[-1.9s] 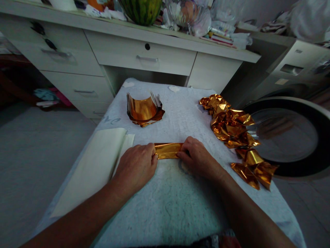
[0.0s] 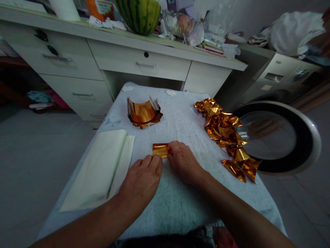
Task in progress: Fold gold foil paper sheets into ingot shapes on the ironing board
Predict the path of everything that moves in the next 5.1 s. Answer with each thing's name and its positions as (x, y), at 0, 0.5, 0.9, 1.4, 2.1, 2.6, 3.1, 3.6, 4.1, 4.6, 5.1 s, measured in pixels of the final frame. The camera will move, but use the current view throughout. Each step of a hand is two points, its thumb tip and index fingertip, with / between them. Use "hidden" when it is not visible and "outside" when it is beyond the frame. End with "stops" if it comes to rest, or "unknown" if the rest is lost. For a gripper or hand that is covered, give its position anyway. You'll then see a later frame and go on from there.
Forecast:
gold foil sheet with white backing: (164, 150) (162, 149) (165, 150) (167, 152) (167, 151) (167, 151) (166, 151) (166, 150) (168, 150) (169, 150) (168, 143)
left hand: (150, 168)/(159, 163) (147, 170)/(157, 159) (146, 170)/(157, 160) (145, 172)/(156, 161) (156, 158)/(159, 161) (159, 158)/(161, 157) (159, 151)/(162, 154) (159, 156)/(162, 158) (157, 157)/(162, 158) (159, 156)/(161, 157) (160, 148)/(161, 149)
right hand: (170, 153)/(168, 152) (159, 154)/(166, 149) (167, 155)/(169, 145) (181, 155)/(182, 142) (175, 153)/(174, 150) (174, 159)/(174, 153) (175, 152)/(173, 151) (165, 157)/(171, 152) (184, 152)/(185, 145) (178, 156)/(177, 150) (179, 153)/(177, 148)

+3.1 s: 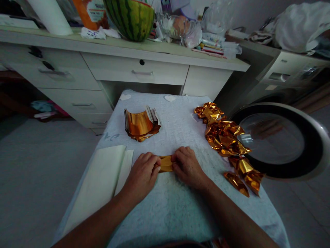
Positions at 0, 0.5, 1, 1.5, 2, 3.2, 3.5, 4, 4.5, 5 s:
gold foil sheet with white backing: (166, 164) (166, 163) (168, 163) (168, 164) (167, 157) (165, 161) (167, 163) (166, 168) stops
left hand: (158, 166)/(161, 169) (159, 169)/(162, 171) (157, 171)/(161, 172) (159, 170)/(161, 172) (159, 163)/(160, 164) (157, 161)/(157, 149) (155, 162)/(158, 161) (160, 160)/(158, 155) (158, 157)/(156, 148) (153, 154)/(151, 143)
right hand: (175, 164)/(173, 163) (164, 170)/(171, 164) (184, 163)/(185, 157) (177, 169)/(176, 163) (179, 166)/(176, 161) (176, 164)/(176, 165) (175, 168)/(174, 161) (177, 162)/(177, 163) (178, 163)/(177, 163) (177, 163)/(173, 158)

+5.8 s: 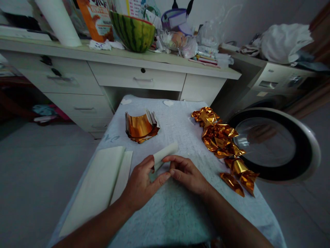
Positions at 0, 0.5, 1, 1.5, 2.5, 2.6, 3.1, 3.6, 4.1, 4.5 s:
gold foil sheet with white backing: (164, 156) (162, 160) (162, 165) (164, 163) (171, 167) (171, 167) (170, 170) (171, 169) (169, 166) (169, 165)
left hand: (167, 170)/(166, 162) (157, 158)/(161, 154) (155, 160)/(153, 150) (156, 160)/(160, 152) (161, 172)/(170, 170) (160, 172)/(171, 170) (173, 193)/(173, 171) (169, 186)/(173, 171) (168, 180)/(168, 179) (161, 170)/(165, 165)
right hand: (170, 172)/(163, 162) (177, 158)/(177, 156) (175, 158)/(177, 150) (177, 158)/(175, 154) (183, 165)/(179, 163) (184, 169)/(181, 164) (181, 178)/(175, 169) (183, 177)/(171, 170) (180, 176)/(176, 174) (178, 165)/(176, 169)

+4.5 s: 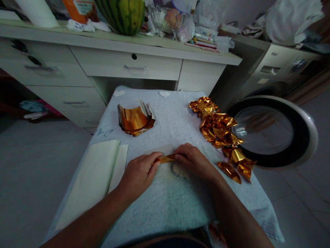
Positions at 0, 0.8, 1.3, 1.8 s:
left hand: (158, 162)/(162, 156) (158, 161)/(158, 165) (157, 160)/(162, 153) (157, 159)/(161, 154)
right hand: (175, 157)/(174, 160) (172, 157)/(174, 153) (173, 157)/(173, 155) (173, 159)/(171, 153)

